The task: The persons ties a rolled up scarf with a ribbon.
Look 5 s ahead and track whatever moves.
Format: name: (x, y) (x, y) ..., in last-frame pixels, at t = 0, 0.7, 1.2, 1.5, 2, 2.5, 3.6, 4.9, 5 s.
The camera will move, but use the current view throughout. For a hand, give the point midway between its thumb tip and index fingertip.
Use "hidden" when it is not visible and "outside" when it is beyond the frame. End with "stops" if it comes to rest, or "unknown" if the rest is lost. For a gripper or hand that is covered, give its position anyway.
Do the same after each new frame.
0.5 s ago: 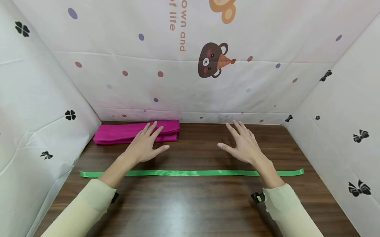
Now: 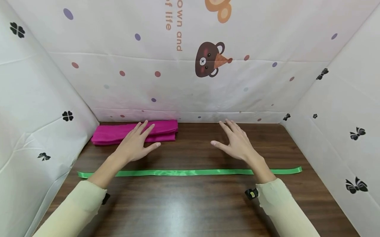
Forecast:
rolled magenta scarf: (128, 132) (128, 132) (128, 132) (128, 132) (128, 132) (128, 132) (141, 132) stops
left hand: (156, 135) (143, 130) (128, 129) (119, 126) (112, 127) (109, 129) (99, 133) (100, 137) (100, 137)
right hand: (218, 132) (210, 129) (206, 128) (203, 128) (196, 127) (192, 127) (184, 126) (177, 126) (177, 126)

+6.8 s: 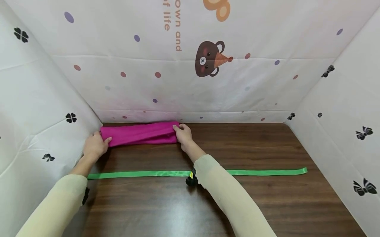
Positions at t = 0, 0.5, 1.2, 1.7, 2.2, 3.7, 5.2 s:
rolled magenta scarf: (140, 134) (139, 134) (140, 136) (140, 136) (142, 137) (150, 141) (163, 138)
left hand: (102, 138) (101, 135) (100, 132) (102, 132) (102, 130) (114, 137) (127, 131)
right hand: (174, 128) (175, 131) (174, 131) (175, 129) (177, 133) (186, 135) (202, 130)

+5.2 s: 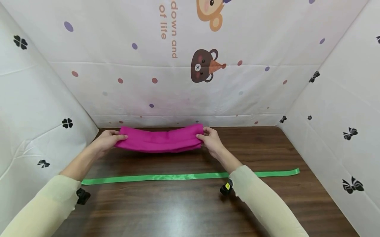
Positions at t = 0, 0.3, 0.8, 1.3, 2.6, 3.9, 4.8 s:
rolled magenta scarf: (160, 142) (163, 142) (169, 143) (172, 145) (181, 148) (187, 154) (187, 156)
left hand: (124, 135) (127, 136) (131, 136) (135, 139) (144, 145) (156, 160) (158, 164)
right hand: (197, 134) (202, 135) (208, 136) (211, 137) (220, 138) (224, 135) (222, 133)

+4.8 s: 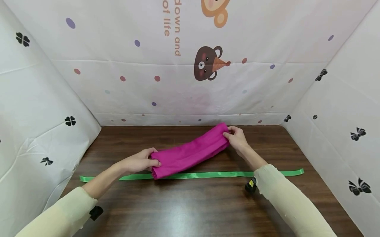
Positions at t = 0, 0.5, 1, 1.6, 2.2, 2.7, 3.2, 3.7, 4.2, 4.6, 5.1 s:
rolled magenta scarf: (190, 155) (191, 158) (191, 160) (192, 162) (192, 160) (194, 164) (198, 168) (201, 172) (202, 174) (203, 176) (205, 176)
left hand: (161, 163) (165, 170) (166, 176) (166, 174) (168, 174) (174, 185) (184, 196) (193, 206) (198, 211) (200, 214) (204, 213)
right hand: (225, 132) (223, 131) (221, 133) (222, 136) (220, 132) (217, 129) (212, 129) (208, 130) (205, 132) stops

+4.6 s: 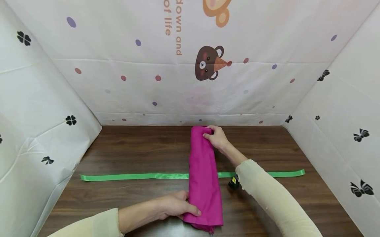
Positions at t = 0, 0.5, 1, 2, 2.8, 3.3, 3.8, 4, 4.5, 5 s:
left hand: (201, 214) (205, 214) (204, 218) (199, 221) (199, 222) (201, 221) (198, 220) (191, 213) (186, 194) (178, 183)
right hand: (205, 133) (205, 133) (204, 138) (203, 141) (203, 140) (203, 140) (204, 138) (206, 137) (212, 137) (213, 141)

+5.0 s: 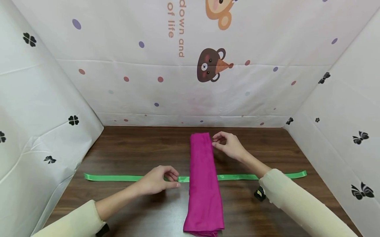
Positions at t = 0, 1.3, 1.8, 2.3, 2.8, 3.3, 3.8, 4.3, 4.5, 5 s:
left hand: (179, 183) (168, 175) (165, 175) (164, 175) (162, 177) stops
right hand: (215, 142) (227, 155) (229, 161) (234, 166) (238, 170) (239, 175) (239, 177) stops

